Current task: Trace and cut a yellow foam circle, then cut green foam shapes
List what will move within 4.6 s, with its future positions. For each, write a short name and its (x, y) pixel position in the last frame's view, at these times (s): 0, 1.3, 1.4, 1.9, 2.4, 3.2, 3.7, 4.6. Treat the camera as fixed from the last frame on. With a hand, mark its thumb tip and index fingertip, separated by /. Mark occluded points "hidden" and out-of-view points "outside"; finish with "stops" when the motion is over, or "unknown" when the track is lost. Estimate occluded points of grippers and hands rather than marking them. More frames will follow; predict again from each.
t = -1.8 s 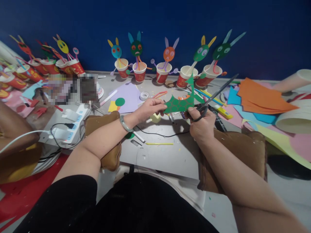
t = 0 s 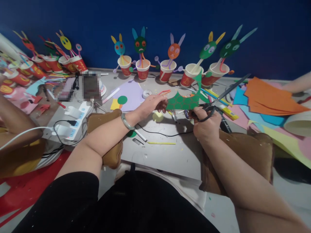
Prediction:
black-handled scissors: (214, 104) (183, 110) (182, 110) (181, 110) (179, 111) stops
large scalloped green foam sheet: (187, 101) (175, 78) (175, 78) (175, 78) (178, 79) (180, 81) (182, 83) (185, 88)
left hand: (168, 96)/(166, 105) (164, 93)/(161, 95) (164, 93)/(161, 95) (163, 93)/(160, 96) (163, 93)/(161, 97) (163, 94)/(163, 99) (164, 95)/(163, 101) (167, 99)/(166, 105)
right hand: (192, 106)/(195, 111) (173, 122)/(177, 125) (172, 123)/(176, 125) (172, 123)/(176, 126) (169, 124)/(175, 127) (167, 125)/(174, 128) (166, 126)/(173, 128) (169, 125)/(174, 129)

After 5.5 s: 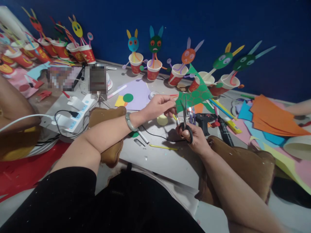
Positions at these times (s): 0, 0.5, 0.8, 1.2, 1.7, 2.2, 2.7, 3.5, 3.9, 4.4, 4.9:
large scalloped green foam sheet: (197, 96) (196, 96) (197, 97) (197, 97) (199, 98) (198, 98) (198, 98) (199, 102) (200, 103) (201, 109) (202, 111)
left hand: (175, 103)/(175, 110) (175, 103)/(172, 109) (175, 102)/(172, 109) (175, 102)/(173, 109) (177, 104)/(173, 111) (176, 104)/(173, 110) (188, 106)/(171, 111) (186, 110)/(170, 113) (184, 109)/(171, 114) (178, 111)/(170, 116) (177, 109)/(169, 114)

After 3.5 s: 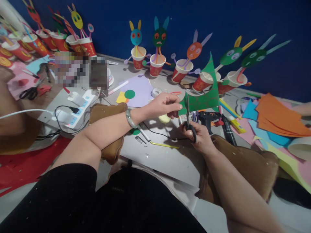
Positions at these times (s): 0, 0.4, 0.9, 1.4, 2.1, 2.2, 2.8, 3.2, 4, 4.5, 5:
large scalloped green foam sheet: (205, 100) (206, 101) (207, 107) (207, 109) (207, 113) (207, 114) (207, 117) (205, 119) (202, 114) (200, 113) (178, 99)
left hand: (190, 107)/(173, 111) (188, 107)/(174, 111) (182, 108)/(173, 113) (180, 107)/(173, 112) (177, 109)/(170, 112) (177, 108)/(170, 111) (179, 107)/(170, 107) (177, 104)/(168, 105) (174, 103)/(166, 105) (175, 101)/(170, 105) (174, 98)/(171, 102)
right hand: (183, 131)/(185, 134) (184, 131)/(187, 134) (184, 133)/(187, 135) (185, 131)/(188, 135) (181, 131)/(186, 135) (181, 131)/(184, 134) (182, 129)/(186, 134) (180, 129)/(188, 134) (183, 126)/(191, 135) (183, 122)/(191, 132) (186, 117)/(191, 129)

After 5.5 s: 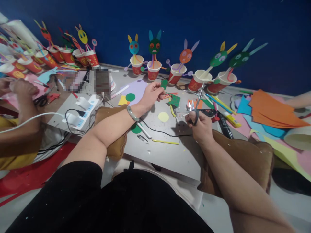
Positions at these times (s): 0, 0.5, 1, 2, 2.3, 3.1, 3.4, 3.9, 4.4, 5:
black-handled scissors: (197, 107) (197, 107) (196, 108) (198, 107) (197, 106) (187, 113) stops
small green foam piece: (164, 84) (180, 108) (184, 114) (184, 111) (183, 108) (181, 101) stops
left hand: (163, 89)/(162, 87) (177, 111)/(174, 111) (180, 113)/(176, 113) (181, 114)/(175, 112) (180, 112)/(174, 110) (178, 105)/(170, 104) (178, 106)/(170, 104) (179, 106)/(170, 105) (186, 115)/(179, 109) (180, 103)/(173, 102)
right hand: (190, 111)/(189, 120) (181, 113)/(184, 117) (179, 116)/(188, 121) (180, 115)/(186, 121) (180, 115)/(185, 119) (178, 125)/(179, 126) stops

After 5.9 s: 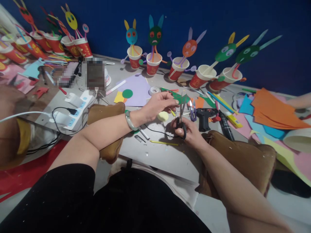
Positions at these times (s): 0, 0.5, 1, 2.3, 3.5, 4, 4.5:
black-handled scissors: (181, 115) (182, 115) (182, 115) (182, 114) (181, 114) (180, 114) (192, 109)
small green foam piece: (182, 100) (183, 102) (184, 103) (182, 102) (178, 102) (176, 100) (169, 88)
left hand: (183, 99)/(170, 101) (185, 103)/(172, 105) (184, 104)/(171, 105) (184, 103)/(173, 102) (178, 104)/(171, 103) (176, 104)/(170, 103) (168, 91)/(164, 89)
right hand: (174, 129)/(175, 127) (174, 128)/(176, 128) (176, 128)/(177, 128) (177, 127)/(180, 130) (177, 124)/(178, 130) (176, 121)/(177, 131) (182, 118)/(184, 128)

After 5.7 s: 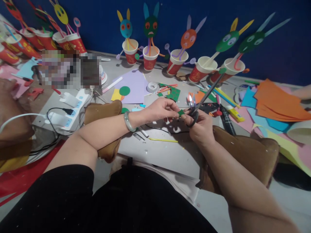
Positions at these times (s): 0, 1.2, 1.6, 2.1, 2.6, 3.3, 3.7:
black-handled scissors: (200, 105) (184, 111) stops
small green foam piece: (181, 113) (181, 100) stops
left hand: (179, 115)/(177, 113) (188, 100)/(173, 104) (187, 101)/(174, 105) (187, 99)/(173, 104) (186, 99)/(171, 103) (185, 101)/(172, 104) (183, 101)/(172, 104)
right hand: (178, 115)/(183, 115) (175, 126)/(176, 126) (175, 126)/(177, 127) (176, 126)/(179, 127) stops

